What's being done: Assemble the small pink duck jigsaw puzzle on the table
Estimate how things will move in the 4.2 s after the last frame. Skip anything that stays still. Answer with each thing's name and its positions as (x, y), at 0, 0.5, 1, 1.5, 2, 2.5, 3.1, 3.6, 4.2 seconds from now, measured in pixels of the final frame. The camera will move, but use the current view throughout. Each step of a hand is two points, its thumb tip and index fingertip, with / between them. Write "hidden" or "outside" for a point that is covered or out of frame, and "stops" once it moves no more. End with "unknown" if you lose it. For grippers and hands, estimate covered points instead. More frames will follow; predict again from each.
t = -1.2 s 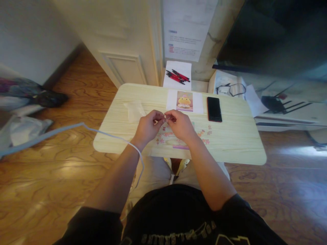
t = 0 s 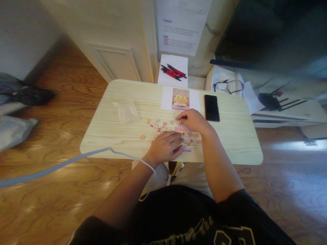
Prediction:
small pale pink puzzle piece: (177, 120) (176, 123) (185, 120) (186, 126) (199, 124) (207, 128) stops
left hand: (181, 148)/(185, 144) (182, 148)/(185, 142) (182, 148)/(185, 141) (181, 148)/(184, 140) (180, 147)/(183, 141) (184, 143)/(187, 134) (184, 146)/(188, 132) (168, 156)/(166, 134) (153, 155)/(150, 146)
right hand: (182, 121)/(176, 120) (180, 123)/(175, 123) (189, 121)/(184, 120) (189, 130)/(186, 126) (205, 127)/(199, 124) (215, 135)/(211, 131) (212, 141)/(209, 136) (189, 145)/(185, 142) (172, 143)/(166, 140)

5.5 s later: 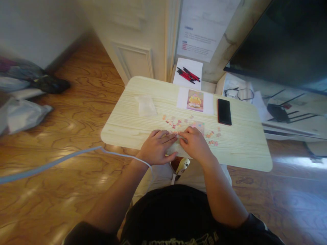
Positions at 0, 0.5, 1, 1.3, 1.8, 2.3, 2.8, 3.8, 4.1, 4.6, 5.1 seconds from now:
small yellow and pink puzzle piece: hidden hidden (158, 129) (162, 130) (193, 135) (201, 142) (203, 139) (197, 139) (199, 137) (197, 135) (193, 135)
left hand: (175, 153)/(180, 139) (153, 139)/(153, 130) (158, 133)/(159, 129) (161, 133)/(161, 131) (192, 138)/(193, 136) (199, 144)/(199, 142) (185, 136)/(189, 133) (192, 141)/(192, 140) (193, 142)/(192, 140) (191, 140)/(193, 132) (191, 139)/(193, 133)
right hand: (182, 138)/(177, 136) (175, 139)/(172, 134) (198, 137)/(193, 134) (201, 138)/(197, 135) (206, 140)/(202, 137) (204, 144)/(202, 144) (204, 140)/(201, 140) (202, 140)/(196, 139) (201, 139)/(199, 137) (199, 138)/(196, 138) (197, 136)/(193, 136)

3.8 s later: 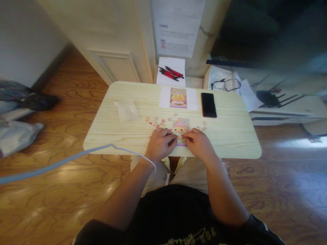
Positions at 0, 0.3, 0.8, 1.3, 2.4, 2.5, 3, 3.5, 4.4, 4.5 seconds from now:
small yellow and pink puzzle piece: (182, 136) (184, 134) (181, 132) (178, 132) (183, 128) (183, 128) (182, 129) (181, 131) (181, 130) (178, 131)
left hand: (176, 139)/(177, 139) (178, 140)/(177, 138) (176, 138)/(177, 130) (175, 138)/(177, 131) (174, 138)/(178, 132) (174, 139)/(178, 133) (174, 139)/(179, 135) (173, 139)/(179, 131) stops
right hand: (187, 137)/(181, 137) (186, 136)/(184, 134) (183, 135)/(181, 136) (182, 133)/(178, 134) (184, 132)/(185, 129) (186, 131)/(186, 129) (182, 131)/(184, 130) (183, 133)/(183, 133) (184, 134)/(179, 133) (182, 135)/(177, 134)

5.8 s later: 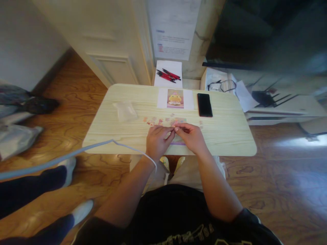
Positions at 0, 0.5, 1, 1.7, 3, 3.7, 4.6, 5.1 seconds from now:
right hand: (175, 129)/(174, 127) (179, 130)/(176, 127) (179, 132)/(176, 132) (180, 132)/(177, 132) (179, 130)/(179, 130) (182, 131)/(180, 130) (178, 131)/(181, 132) (179, 131)/(181, 131)

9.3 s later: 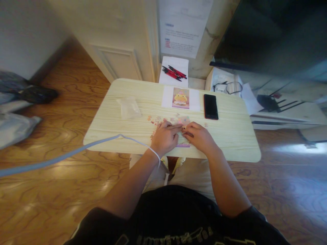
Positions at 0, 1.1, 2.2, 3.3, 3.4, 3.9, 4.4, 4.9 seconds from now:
left hand: (177, 134)/(184, 128) (180, 134)/(185, 129) (180, 130)/(183, 129) (172, 132)/(176, 125) (173, 131)/(176, 126) (161, 131)/(163, 127) (162, 131)/(165, 126) (158, 132)/(161, 126)
right hand: (185, 134)/(182, 133) (187, 133)/(184, 132) (188, 130)/(186, 128) (182, 116)/(177, 116) (182, 116)/(178, 116) (174, 114)/(169, 115) (171, 118)/(169, 117) (170, 116)/(167, 114)

